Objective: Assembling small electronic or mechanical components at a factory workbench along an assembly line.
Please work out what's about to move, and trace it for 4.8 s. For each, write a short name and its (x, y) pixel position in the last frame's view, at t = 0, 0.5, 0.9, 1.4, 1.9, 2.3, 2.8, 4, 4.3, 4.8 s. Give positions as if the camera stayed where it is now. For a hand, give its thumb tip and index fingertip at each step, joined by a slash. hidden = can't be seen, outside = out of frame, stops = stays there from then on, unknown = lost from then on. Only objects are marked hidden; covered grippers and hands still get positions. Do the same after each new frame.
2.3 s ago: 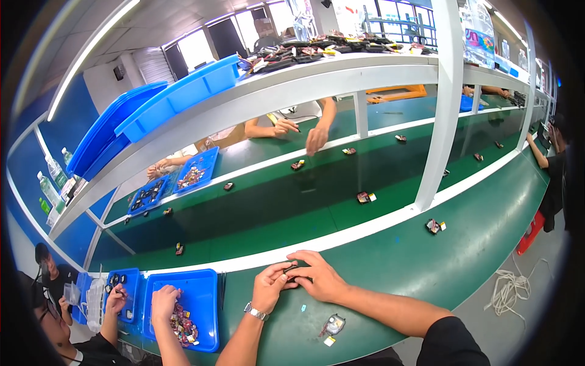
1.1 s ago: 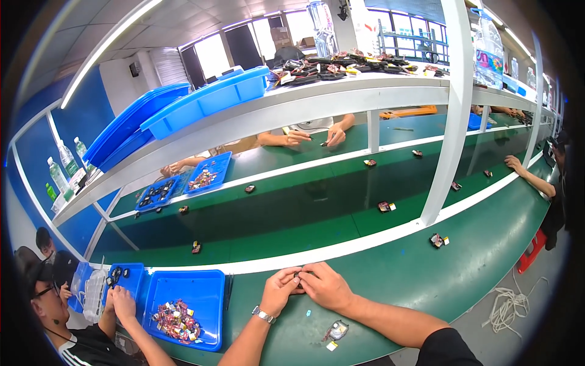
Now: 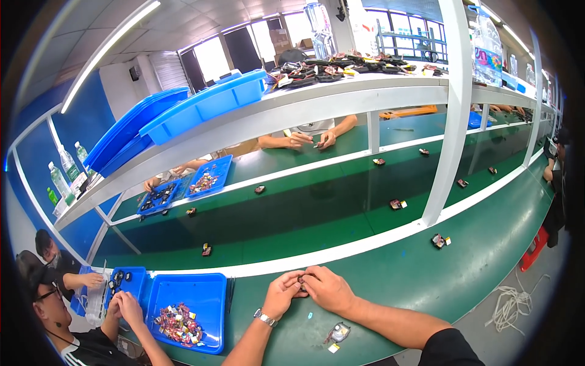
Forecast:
black watch casing with circuit board and battery: (302, 284) (299, 279) (334, 211) (350, 211) stops
black watch casing with circuit board and battery: (339, 333) (339, 333) (339, 333) (333, 332) (309, 269) (304, 274) (301, 278) (304, 289) stops
left hand: (299, 283)/(304, 273) (296, 282)/(299, 270) (297, 276)/(297, 262) (303, 280)/(307, 272) (303, 283)/(306, 268) (300, 278)/(302, 265) (298, 280)/(301, 267) (302, 285)/(303, 284) stops
right hand: (307, 285)/(307, 281) (304, 288)/(303, 278) (332, 217)/(330, 211) (346, 328)/(340, 319) (318, 266)/(321, 261) (311, 273)/(315, 269) (309, 279)/(307, 275) (310, 287)/(305, 284) stops

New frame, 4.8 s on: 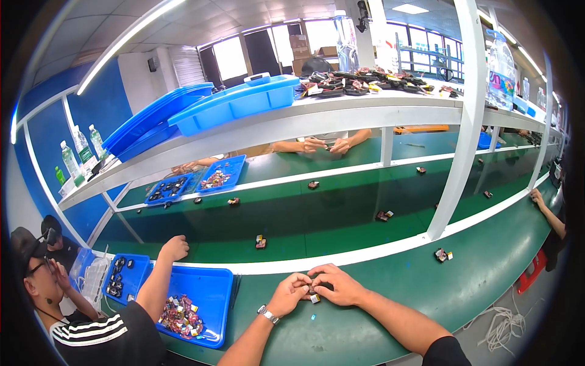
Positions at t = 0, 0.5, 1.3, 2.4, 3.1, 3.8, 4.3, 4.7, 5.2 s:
black watch casing with circuit board and battery: (312, 290) (313, 282) (315, 280) (316, 281) (315, 279) (318, 278) (314, 280) stops

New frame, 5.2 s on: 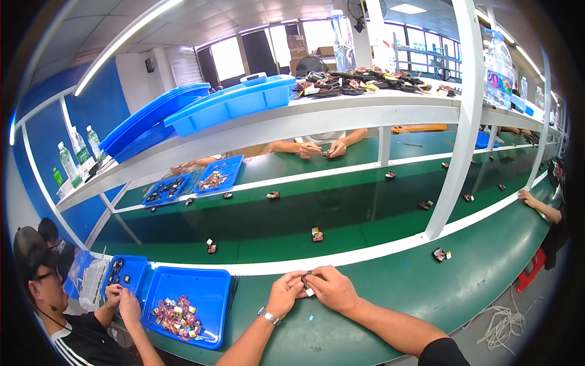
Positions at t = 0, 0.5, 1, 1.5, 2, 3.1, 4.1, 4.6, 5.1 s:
black watch casing with circuit board and battery: (307, 282) (309, 285) (302, 282) (356, 250) (400, 218) stops
black watch casing with circuit board and battery: (317, 236) (317, 236) (317, 236) (325, 238) (286, 299) (297, 290) (306, 290) (313, 291) (318, 285)
left hand: (301, 283)/(305, 274) (303, 283)/(307, 273) (302, 279)/(303, 267) (303, 279)/(306, 269) (293, 273)/(306, 272) (303, 281)/(306, 273) (309, 288)/(313, 276) (307, 286)/(312, 278) (304, 285)/(309, 277)
right hand: (313, 284)/(310, 279) (315, 286)/(311, 281) (308, 281)/(307, 270) (339, 229)/(349, 216) (316, 287)/(308, 263) (314, 286)/(304, 274) (317, 287)/(315, 284) (315, 291)/(313, 287) (311, 291)/(308, 285)

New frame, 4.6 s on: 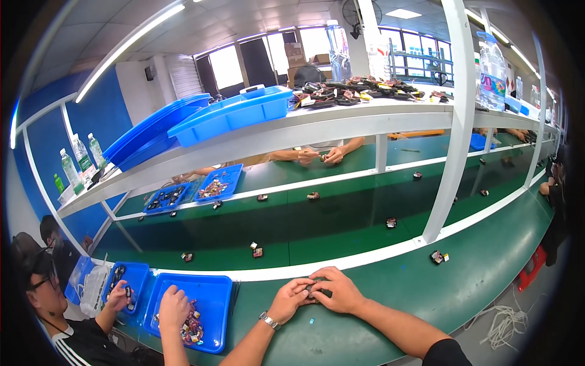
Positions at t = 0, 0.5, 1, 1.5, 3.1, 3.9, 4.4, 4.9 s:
black watch casing with circuit board and battery: (313, 290) (311, 286) (315, 287) (315, 287) (309, 287) (313, 286) (311, 285) (319, 279)

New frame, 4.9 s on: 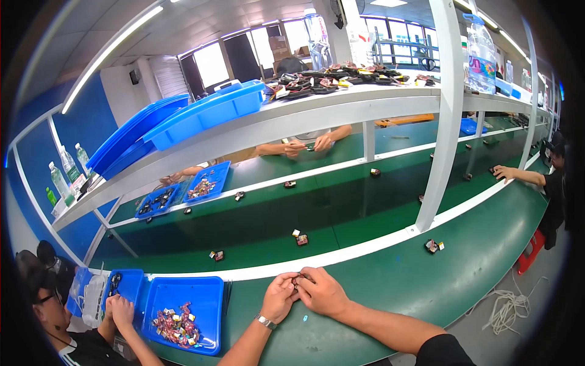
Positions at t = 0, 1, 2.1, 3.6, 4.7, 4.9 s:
black watch casing with circuit board and battery: (299, 280) (343, 237) stops
black watch casing with circuit board and battery: (302, 240) (311, 237) (296, 282) (296, 281) (302, 282) (301, 282)
left hand: (293, 284)/(296, 274) (281, 274)/(282, 269) (294, 283)/(296, 271) (294, 286)/(299, 274) unknown
right hand: (302, 288)/(302, 282) (310, 241)/(321, 225) (301, 282)/(301, 274) (306, 289)/(304, 284) (301, 289)/(299, 285) (300, 289)/(298, 285)

